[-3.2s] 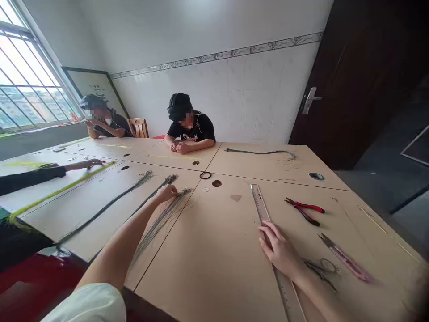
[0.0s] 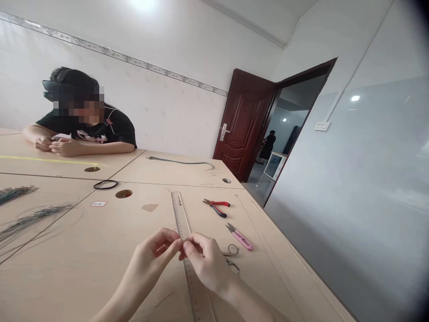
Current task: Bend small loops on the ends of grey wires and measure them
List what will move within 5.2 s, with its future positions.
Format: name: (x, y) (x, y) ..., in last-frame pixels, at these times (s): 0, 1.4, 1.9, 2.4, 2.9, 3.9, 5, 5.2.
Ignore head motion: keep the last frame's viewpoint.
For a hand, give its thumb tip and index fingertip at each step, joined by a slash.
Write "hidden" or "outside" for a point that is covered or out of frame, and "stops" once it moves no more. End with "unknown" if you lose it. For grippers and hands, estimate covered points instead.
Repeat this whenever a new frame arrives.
left hand: (184, 240)/(181, 249) (183, 244)/(180, 255) (171, 241)/(178, 234) (183, 250)/(191, 247) (188, 245)/(186, 261) (187, 246)/(184, 262) (189, 252)/(189, 263) (190, 250)/(191, 262)
right hand: (185, 242)/(178, 256) (184, 248)/(183, 256) (192, 237)/(191, 248) (189, 241)/(188, 249) (191, 243)/(189, 250) (192, 245)/(188, 252) stops

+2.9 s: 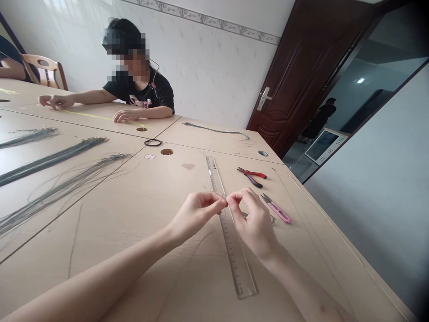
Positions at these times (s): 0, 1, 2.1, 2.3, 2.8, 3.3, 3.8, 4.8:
single thin grey wire: (225, 199) (226, 201) (226, 203) (226, 203) (223, 203) (220, 199) (218, 197) (216, 191)
small metal scissors: (257, 216) (257, 216) (257, 216) (257, 216) (257, 216) (260, 224) (232, 211) (241, 215)
left hand: (229, 200)/(225, 213) (227, 201)/(223, 214) (230, 206)/(229, 216) (230, 205)/(231, 216) (222, 204)/(221, 210) (219, 198)/(216, 204) (218, 196)/(214, 201) (215, 187)/(210, 199)
right hand: (231, 199)/(229, 205) (232, 201)/(227, 206) (232, 198)/(226, 205) (232, 198)/(226, 206) (262, 209)/(262, 212) (270, 239)/(274, 231) (243, 222)/(237, 205) (223, 234)/(234, 234)

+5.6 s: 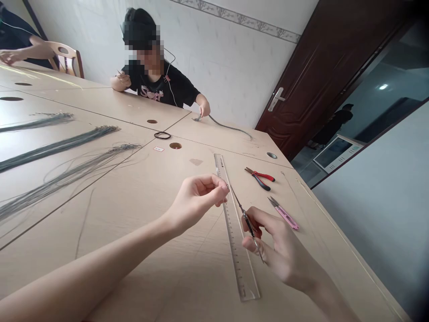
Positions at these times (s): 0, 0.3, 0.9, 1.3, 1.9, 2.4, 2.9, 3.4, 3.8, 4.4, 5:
right hand: (240, 235)/(255, 240) (239, 239)/(255, 243) (241, 237)/(255, 243) (244, 237)/(257, 243) (243, 236)/(260, 243) (243, 237)/(263, 244) (241, 237)/(264, 245) (242, 237)/(260, 242) (241, 237)/(262, 245) stops

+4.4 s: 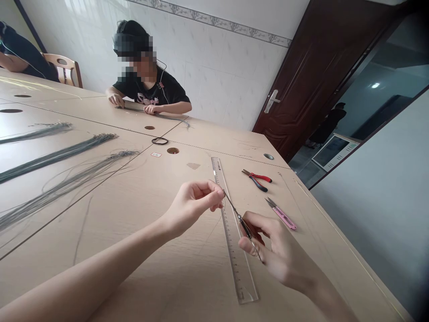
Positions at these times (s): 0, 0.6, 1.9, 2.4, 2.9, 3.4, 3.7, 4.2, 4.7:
right hand: (235, 239)/(259, 246) (235, 240)/(259, 247) (236, 240)/(259, 248) (235, 241)/(260, 247) (235, 239)/(258, 248) (235, 241)/(258, 248) (236, 238)/(259, 247) (235, 239)/(260, 246) (248, 233)/(249, 250)

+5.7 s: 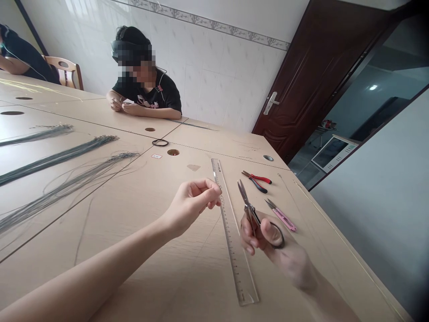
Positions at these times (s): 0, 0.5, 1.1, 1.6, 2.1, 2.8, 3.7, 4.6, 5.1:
single thin grey wire: (221, 191) (222, 194) (223, 192) (222, 194) (224, 194) (229, 201) (229, 206) stops
small metal scissors: hidden hidden hidden (267, 211) (257, 212) stops
pink thread snips: (281, 216) (281, 216) (281, 216) (281, 216) (275, 208) (250, 207) hidden hidden hidden
left hand: (223, 191)/(215, 201) (224, 193)/(217, 204) (224, 193)/(216, 204) (222, 190)/(214, 204) (225, 194)/(220, 204) (230, 199)/(226, 209) (231, 204)/(226, 213) stops
right hand: (257, 218)/(248, 241) (241, 239)/(250, 250) (242, 230)/(251, 243) (256, 213)/(262, 215) (276, 213)/(279, 215) (250, 203)/(239, 213) (239, 217)/(246, 241) stops

